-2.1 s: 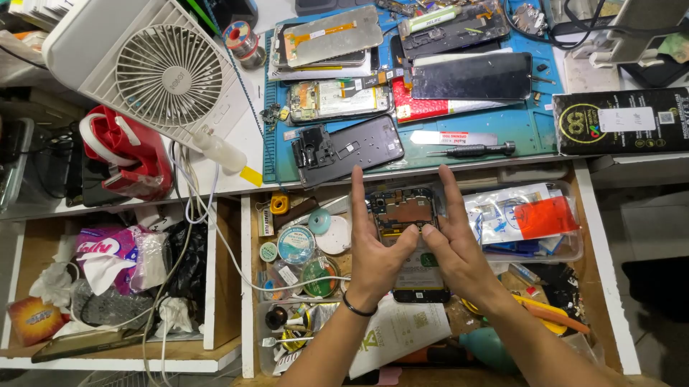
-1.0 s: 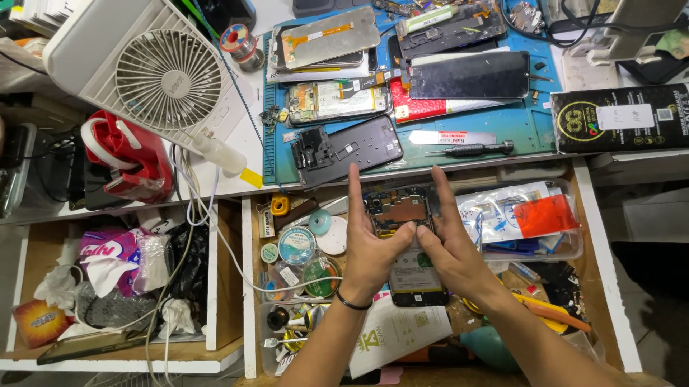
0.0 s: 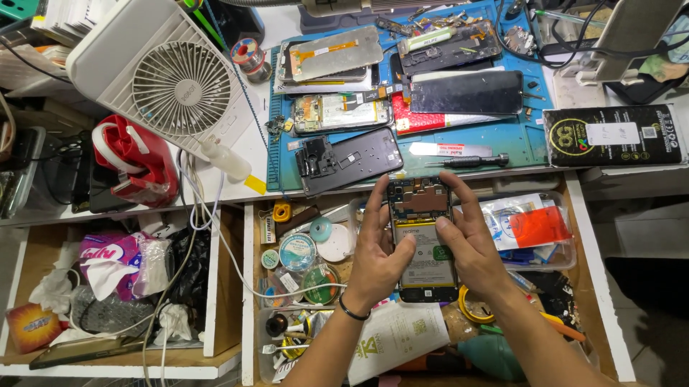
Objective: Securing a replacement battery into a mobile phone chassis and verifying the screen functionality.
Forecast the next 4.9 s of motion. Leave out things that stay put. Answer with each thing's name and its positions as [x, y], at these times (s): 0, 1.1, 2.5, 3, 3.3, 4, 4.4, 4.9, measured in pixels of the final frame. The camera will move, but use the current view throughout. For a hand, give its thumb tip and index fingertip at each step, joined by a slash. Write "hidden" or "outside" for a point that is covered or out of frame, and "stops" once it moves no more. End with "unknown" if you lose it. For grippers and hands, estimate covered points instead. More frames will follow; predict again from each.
opened black smartphone with exposed battery: [423, 240] [424, 242] [555, 226] [501, 230] [524, 246] [512, 254] [512, 261] [475, 251]
metal tweezers: hidden hidden hidden [411, 237] [410, 237] [399, 236] [368, 246] hidden
left hand: [410, 237]/[385, 170] [406, 239]/[393, 190] [381, 225]/[349, 167] [397, 231]/[403, 216] [387, 245]/[396, 246] [374, 252]/[379, 250] [414, 245]/[414, 242] [407, 236]/[405, 232]
right hand: [443, 225]/[443, 174] [438, 224]/[437, 178] [575, 157]/[536, 141] [500, 194]/[507, 145] [523, 208]/[509, 161] [510, 223]/[503, 161] [508, 232]/[502, 171] [487, 220]/[482, 172]

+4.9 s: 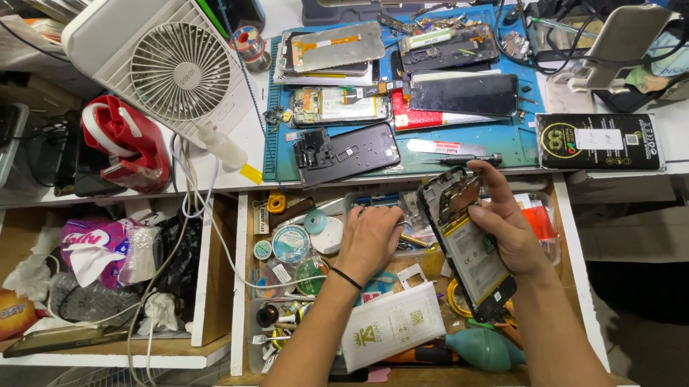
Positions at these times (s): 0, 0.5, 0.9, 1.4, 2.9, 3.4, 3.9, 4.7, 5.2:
opened black smartphone with exposed battery: [467, 243] [444, 235] [436, 239] [438, 239] [441, 240] [441, 241] [466, 251] [497, 278] [500, 279]
left hand: [399, 229]/[398, 225] [404, 219]/[394, 184] [405, 223]/[398, 185] [407, 223]/[401, 186] [407, 226]/[404, 188] [409, 227]/[404, 188] [400, 236]/[370, 175] stops
right hand: [479, 214]/[477, 168] [452, 212]/[450, 166] [446, 215]/[442, 169] [446, 216]/[443, 172] [450, 216]/[450, 168] [448, 214]/[449, 169] [470, 218]/[468, 166] [494, 251]/[484, 197] [500, 248]/[488, 193]

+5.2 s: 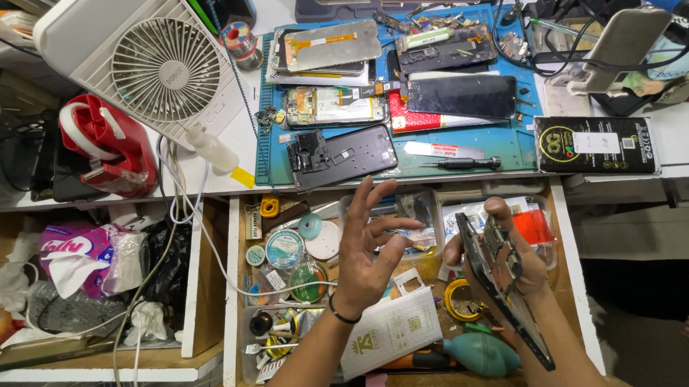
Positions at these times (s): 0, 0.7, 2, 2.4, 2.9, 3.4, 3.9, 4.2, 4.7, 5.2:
opened black smartphone with exposed battery: [503, 287] [494, 262] [456, 261] [439, 249] [421, 255] [420, 255] [419, 253] [418, 253] [428, 248] [441, 252]
left hand: [401, 242]/[366, 179] [366, 209]/[375, 191] [416, 250]/[430, 228] [410, 237]/[393, 186] [411, 234]/[373, 179] [411, 233]/[387, 187] [410, 233]/[389, 186] [401, 233]/[368, 176] [401, 237]/[387, 174] [408, 240]/[406, 181]
right hand: [503, 255]/[490, 198] [495, 231]/[499, 171] [463, 235]/[458, 187] [443, 225]/[436, 179] [427, 235]/[418, 179] [427, 237]/[420, 181] [421, 239]/[418, 183] [422, 234]/[423, 179] [436, 222]/[435, 174] [445, 204]/[431, 199]

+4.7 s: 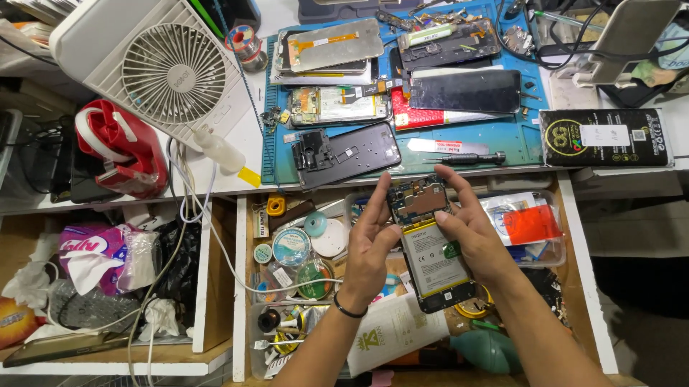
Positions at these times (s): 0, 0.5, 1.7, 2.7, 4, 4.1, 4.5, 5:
opened black smartphone with exposed battery: [431, 243] [443, 246] [434, 245] [441, 247] [463, 250] [461, 250] [458, 245] [458, 245]
left hand: [403, 231]/[388, 170] [409, 235]/[408, 177] [390, 209]/[402, 191] [396, 210]/[408, 198] [440, 245]/[446, 229] [441, 247]/[445, 232] [441, 249]/[443, 240] [439, 252]/[442, 246]
right hand: [439, 217]/[437, 170] [448, 199]/[434, 195] [435, 209]/[424, 208] [444, 194]/[436, 199] [462, 202]/[443, 200] [457, 203]/[443, 200] [453, 200]/[445, 185] [451, 204]/[446, 184]

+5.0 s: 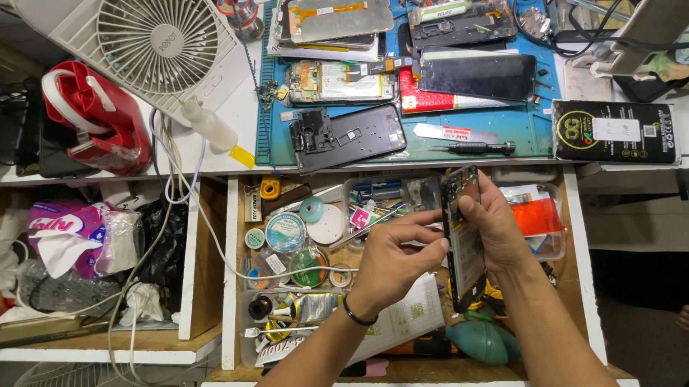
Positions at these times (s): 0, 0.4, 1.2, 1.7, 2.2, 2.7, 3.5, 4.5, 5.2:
opened black smartphone with exposed battery: [465, 239] [464, 238] [463, 238] [463, 237] [463, 237] [462, 237] [463, 237] [487, 242] [431, 240]
left hand: [446, 246]/[449, 240] [446, 245]/[449, 240] [445, 242]/[446, 236] [444, 242]/[445, 236] [444, 243]/[445, 237] [443, 242]/[443, 236] [443, 242]/[443, 236] [427, 225]/[426, 181] [396, 200]/[404, 188]
right hand: [461, 196]/[454, 174] [461, 197]/[457, 177] [458, 195]/[455, 176] [458, 195]/[454, 176] [457, 194]/[453, 174] [460, 195]/[454, 177] [457, 195]/[453, 175] [489, 189]/[468, 186] [414, 234]/[417, 196]

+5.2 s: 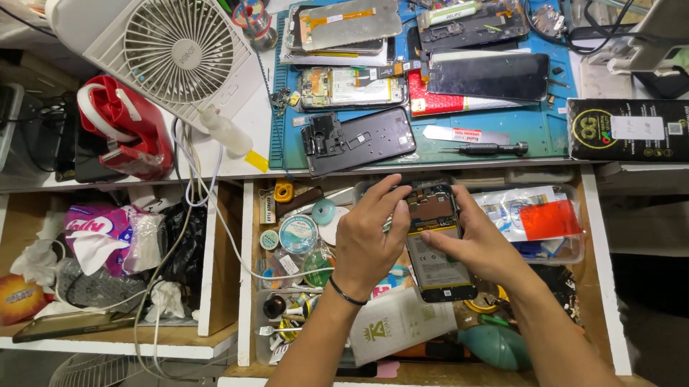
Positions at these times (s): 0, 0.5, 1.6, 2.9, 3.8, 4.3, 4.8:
opened black smartphone with exposed battery: [438, 241] [439, 242] [444, 244] [452, 245] [532, 235] [549, 229] [516, 230]
left hand: [402, 202]/[411, 190] [397, 196]/[413, 189] [399, 196]/[415, 183] [426, 226]/[437, 192] [408, 207]/[419, 171] [461, 236]/[459, 204] [502, 280]/[468, 205]
right hand: [422, 235]/[425, 197] [423, 234]/[425, 191] [421, 235]/[447, 157] [412, 237]/[444, 172] [575, 196]/[476, 156] [590, 193]/[497, 151] [548, 195]/[498, 157]

